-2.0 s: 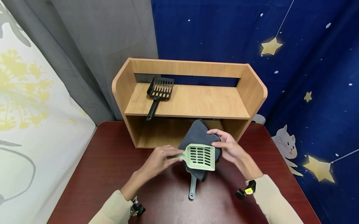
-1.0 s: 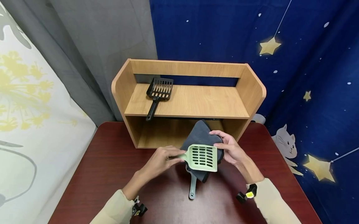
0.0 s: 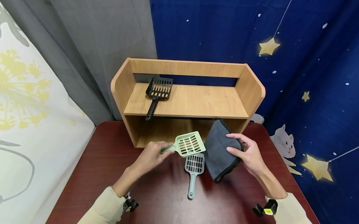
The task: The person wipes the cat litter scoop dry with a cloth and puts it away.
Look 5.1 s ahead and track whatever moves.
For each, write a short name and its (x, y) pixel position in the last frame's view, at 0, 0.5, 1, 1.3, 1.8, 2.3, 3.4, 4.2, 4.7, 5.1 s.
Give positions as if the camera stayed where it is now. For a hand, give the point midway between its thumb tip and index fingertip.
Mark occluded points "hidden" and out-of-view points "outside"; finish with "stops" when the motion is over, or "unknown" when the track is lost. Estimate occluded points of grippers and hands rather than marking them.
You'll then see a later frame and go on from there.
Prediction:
green litter scoop: (186, 145) (187, 144) (191, 139) (190, 141) (191, 138) (189, 142) (172, 137) (164, 132) (163, 129) (163, 129)
dark grey folded cloth: (223, 151) (207, 156) (199, 155) (209, 151) (196, 156) (205, 152) (225, 154) (237, 161) stops
left hand: (171, 149) (174, 148) (181, 146) (177, 147) (180, 146) (176, 148) (162, 146) (159, 143) (160, 141) (158, 138)
right hand: (223, 143) (205, 153) (192, 155) (206, 145) (189, 156) (204, 147) (228, 149) (240, 155) stops

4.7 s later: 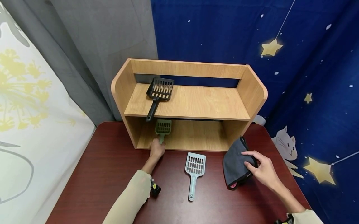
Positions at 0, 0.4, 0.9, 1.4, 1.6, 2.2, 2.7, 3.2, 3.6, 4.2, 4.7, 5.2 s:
dark grey folded cloth: (238, 164) (237, 163) (237, 163) (237, 163) (237, 162) (237, 162) (235, 161) (234, 156) (231, 152) (226, 149) (217, 145) (200, 144)
left hand: (160, 142) (159, 138) (168, 142) (186, 163) (188, 168) (189, 170) (187, 171) (183, 172) (183, 174) (180, 170) (179, 165) (184, 164)
right hand: (240, 159) (239, 159) (239, 159) (237, 158) (238, 158) (237, 156) (237, 154) (236, 151) (233, 147) (225, 145) (216, 140) (198, 144)

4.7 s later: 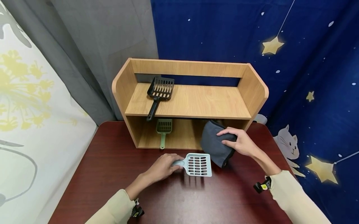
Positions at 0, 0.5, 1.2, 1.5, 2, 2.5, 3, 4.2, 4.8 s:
light blue litter scoop: (194, 164) (198, 164) (192, 161) (196, 162) (189, 159) (189, 156) (194, 155) (191, 156) (186, 154)
dark grey folded cloth: (218, 144) (201, 144) (203, 146) (196, 142) (206, 145) (209, 146) (195, 142) (203, 143) (217, 145)
left hand: (180, 164) (185, 163) (179, 160) (182, 161) (175, 158) (174, 157) (178, 156) (176, 157) (172, 156)
right hand: (217, 139) (199, 144) (202, 142) (196, 141) (205, 139) (211, 137) (204, 138) (210, 139) (220, 140)

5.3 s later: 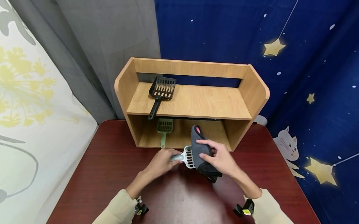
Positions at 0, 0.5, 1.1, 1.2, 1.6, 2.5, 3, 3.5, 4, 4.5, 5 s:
light blue litter scoop: (189, 157) (189, 157) (189, 158) (189, 158) (190, 156) (185, 149) (187, 145) (189, 140) (188, 141) (190, 138) (191, 143)
dark grey folded cloth: (204, 154) (206, 154) (203, 156) (203, 155) (208, 152) (212, 153) (205, 155) (200, 153) (204, 151) (197, 155) (212, 149)
left hand: (178, 158) (179, 158) (181, 160) (181, 159) (179, 157) (171, 153) (175, 149) (178, 147) (177, 147) (180, 146) (178, 150)
right hand: (195, 149) (192, 153) (186, 154) (187, 154) (199, 152) (212, 147) (199, 154) (193, 152) (201, 146) (192, 152) (212, 143)

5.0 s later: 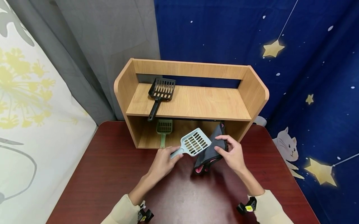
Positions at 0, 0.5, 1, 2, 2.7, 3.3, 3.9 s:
light blue litter scoop: (191, 144) (188, 140) (185, 134) (184, 129) stops
dark grey folded cloth: (211, 150) (223, 150) (233, 154) (227, 159) (231, 162) (236, 165) (239, 168)
left hand: (178, 151) (176, 148) (176, 144) (180, 140) (183, 141) (184, 142) (178, 135)
right hand: (212, 144) (226, 146) (236, 151) (232, 156) (237, 157) (245, 162) (247, 169)

